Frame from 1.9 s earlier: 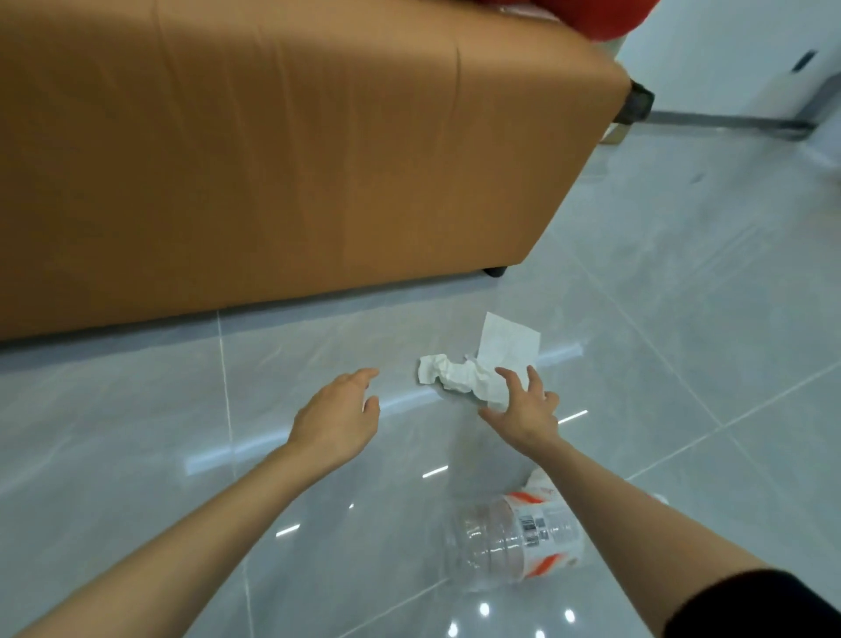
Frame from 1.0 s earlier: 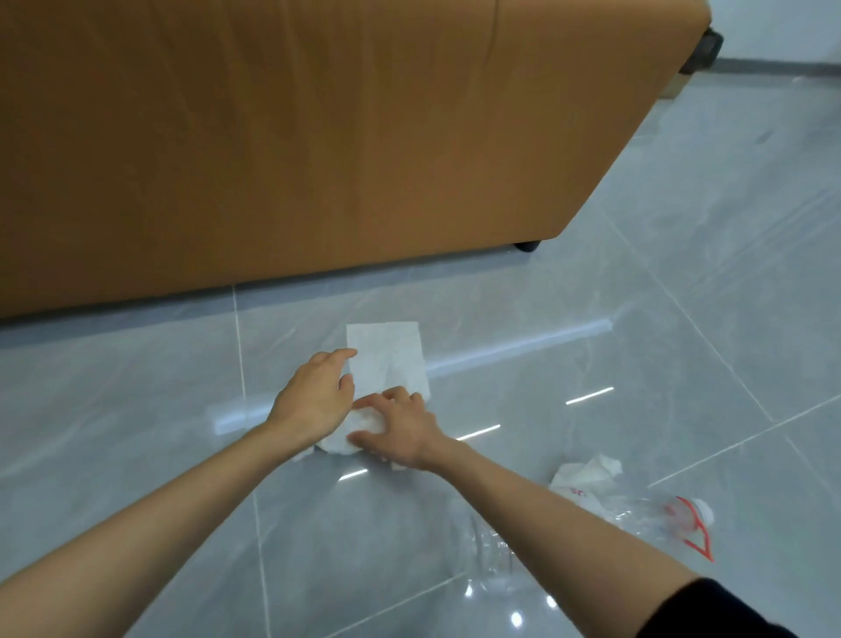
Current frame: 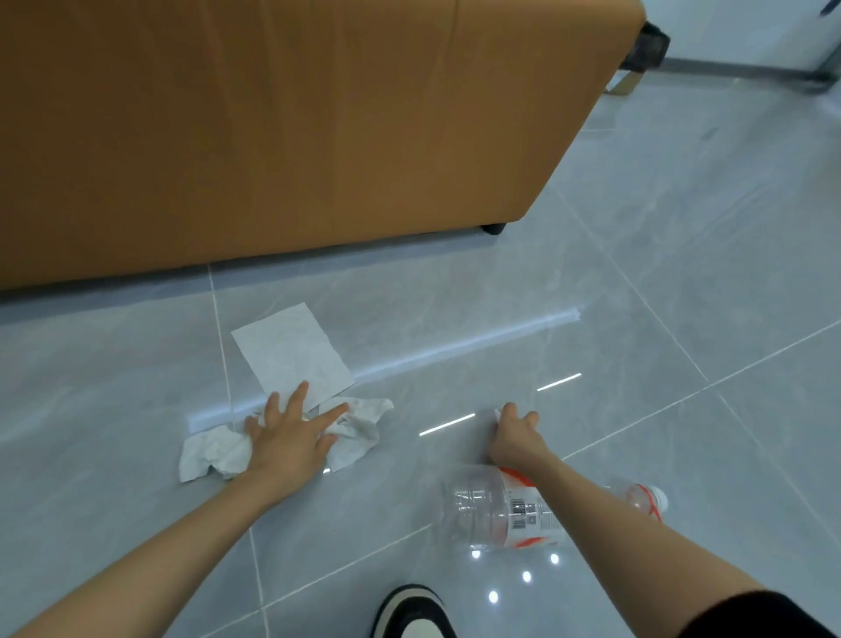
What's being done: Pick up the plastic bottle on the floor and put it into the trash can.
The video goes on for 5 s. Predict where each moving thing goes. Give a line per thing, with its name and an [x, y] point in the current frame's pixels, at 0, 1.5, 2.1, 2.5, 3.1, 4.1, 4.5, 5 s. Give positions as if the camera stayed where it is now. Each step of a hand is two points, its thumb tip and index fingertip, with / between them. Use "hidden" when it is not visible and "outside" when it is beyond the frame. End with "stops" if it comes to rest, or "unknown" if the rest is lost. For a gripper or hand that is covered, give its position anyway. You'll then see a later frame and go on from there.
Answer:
white tissue sheet: [292, 353] outside outside outside outside outside outside hidden
small crumpled white tissue: [200, 456] hidden hidden hidden outside stops
crumpled white tissue: [233, 450] hidden outside stops
crumpled white tissue: [355, 425] outside outside outside outside outside outside hidden
left hand: [334, 426]/[345, 396] outside outside outside outside outside outside unknown
right hand: [496, 434]/[506, 421] outside outside outside outside outside/[2, 620] outside unknown

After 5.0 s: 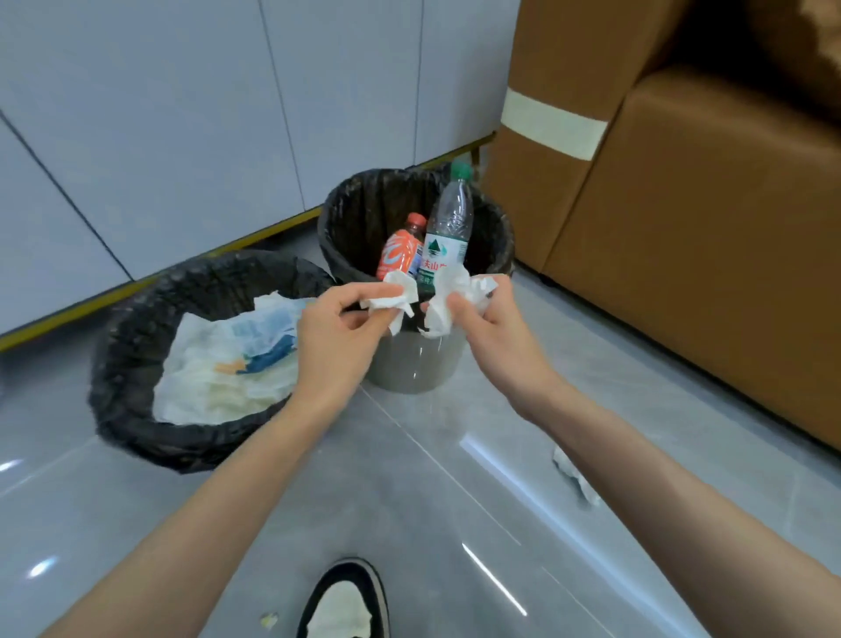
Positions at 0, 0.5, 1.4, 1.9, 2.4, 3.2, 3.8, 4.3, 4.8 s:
white tissue sheet: [394, 297] [233, 315] hidden hidden hidden hidden hidden hidden hidden
crumpled white tissue: [578, 479] [578, 479] [578, 479] [605, 470] [595, 497] [582, 507] [457, 288] [211, 291] hidden
crumpled white tissue: [455, 296] [236, 309] hidden hidden hidden hidden hidden hidden hidden
crumpled white tissue: [824, 617] [824, 617] [824, 617] [763, 613] [715, 569] [647, 538] [541, 285] [171, 262] hidden
left hand: [398, 307]/[398, 284] [194, 319]/[220, 286] [538, 349]/[566, 320] [588, 471]/[599, 448] [587, 508]/[600, 468] [570, 506]/[580, 503] [447, 293]/[465, 265] [190, 297]/[180, 262] [249, 254]/[253, 202]
right hand: [455, 290]/[461, 286] [273, 286]/[280, 269] [593, 388]/[582, 375] [715, 556]/[717, 532] [683, 555]/[692, 540] [626, 546]/[620, 532] [470, 317]/[474, 300] [276, 310]/[253, 265] [352, 258]/[324, 224]

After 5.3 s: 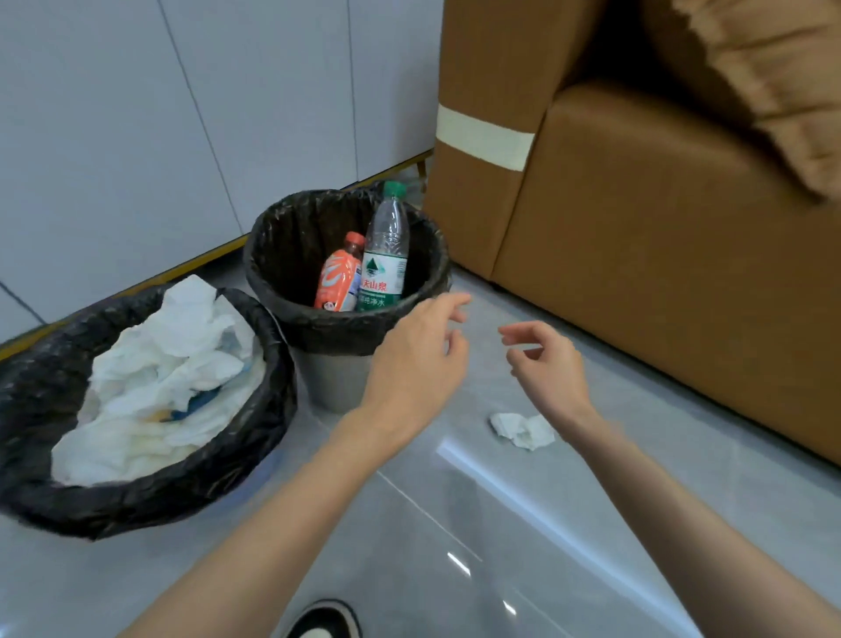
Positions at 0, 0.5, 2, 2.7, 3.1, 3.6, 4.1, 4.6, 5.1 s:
small crumpled white tissue: [523, 429] [535, 434] [372, 319] [180, 374] hidden hidden hidden hidden hidden
left hand: [454, 327]/[471, 290] [515, 436]/[522, 409] [367, 322]/[364, 304] [118, 385]/[107, 324] [278, 310]/[281, 257] [756, 353]/[767, 310] outside outside outside
right hand: [517, 353]/[499, 331] [563, 456]/[551, 432] [393, 324]/[385, 311] [240, 347]/[217, 321] [349, 330]/[329, 297] [840, 427]/[816, 370] outside outside outside

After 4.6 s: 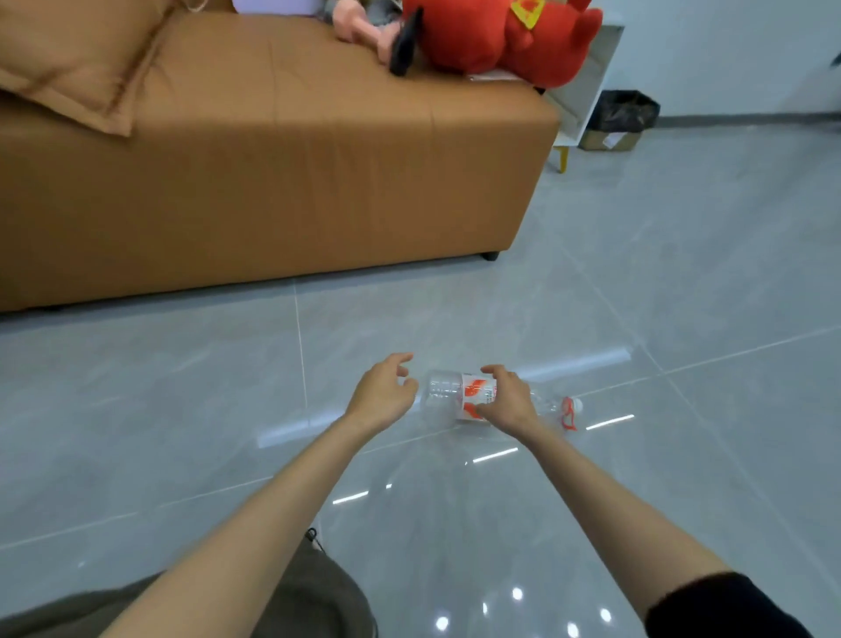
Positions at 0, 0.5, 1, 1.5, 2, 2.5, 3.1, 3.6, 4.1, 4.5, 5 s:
large clear bottle with orange label: [493, 400] [484, 407] [433, 435] [412, 403] [290, 295] outside outside outside outside outside outside
left hand: [411, 378]/[411, 352] [393, 424]/[393, 394] [379, 440]/[379, 396] [366, 428]/[372, 368] [238, 340]/[239, 260] outside outside outside outside outside outside
right hand: [472, 405]/[483, 372] [460, 416]/[458, 386] [431, 465]/[428, 400] [418, 431]/[412, 377] [302, 336]/[279, 254] outside outside outside outside outside outside

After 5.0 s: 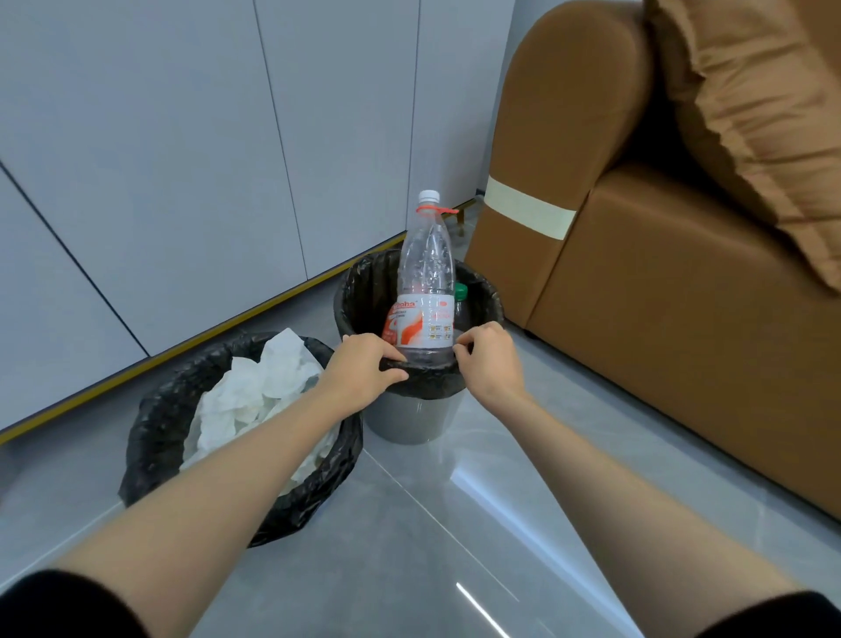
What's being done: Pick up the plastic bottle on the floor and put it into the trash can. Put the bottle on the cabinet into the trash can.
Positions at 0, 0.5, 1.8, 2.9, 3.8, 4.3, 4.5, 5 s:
left hand: [408, 368]/[408, 354] [441, 346]/[445, 319] outside unknown
right hand: [464, 341]/[456, 343] [485, 335]/[482, 327] outside unknown

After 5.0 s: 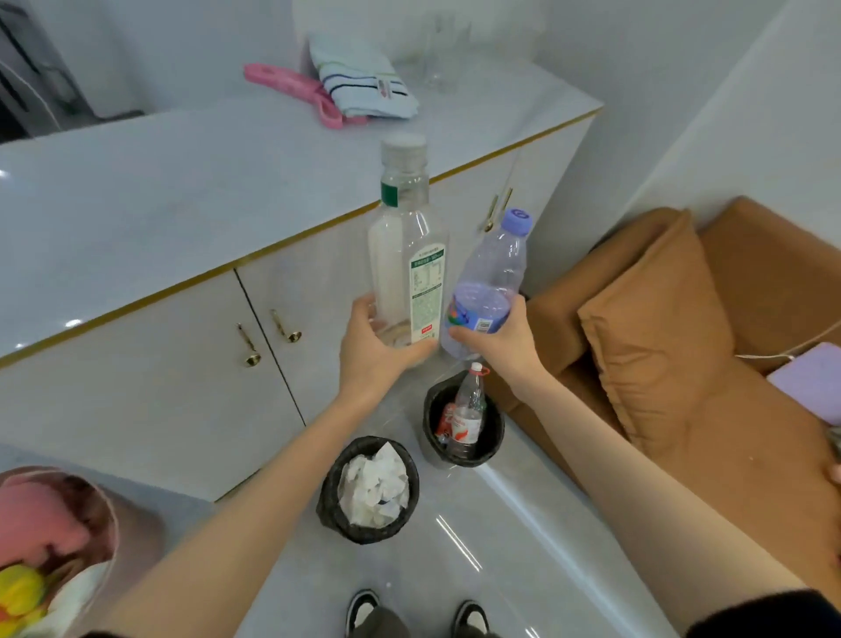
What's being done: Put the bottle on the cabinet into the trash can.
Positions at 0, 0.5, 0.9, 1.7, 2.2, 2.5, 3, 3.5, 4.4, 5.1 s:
clear bottle with green label and white cap: [407, 257] [470, 350] [469, 381] [448, 402] stops
small blue water bottle: [488, 285] [536, 378] [512, 402] [483, 411] [486, 435] [475, 430] [470, 440] stops
blue trash can with black liner and tissues: [371, 488] [371, 488] [371, 488] [371, 488] [371, 488] [371, 488] [371, 488] [372, 485] [412, 517] [633, 623]
left hand: [438, 338]/[384, 296] [483, 402]/[451, 372] [478, 419]/[454, 399] [455, 429]/[433, 413] [441, 429]/[432, 414] [440, 428]/[432, 415] [407, 444]/[396, 432] [339, 483]/[321, 474] [359, 502]/[362, 487] [587, 574]/[587, 552]
right hand: [452, 327]/[491, 292] [510, 405]/[538, 385] [495, 422]/[513, 409] [484, 433]/[495, 410] [496, 431]/[483, 418] [482, 437]/[471, 414] [452, 446]/[447, 439] [411, 489]/[415, 480] [465, 544]/[471, 535] outside

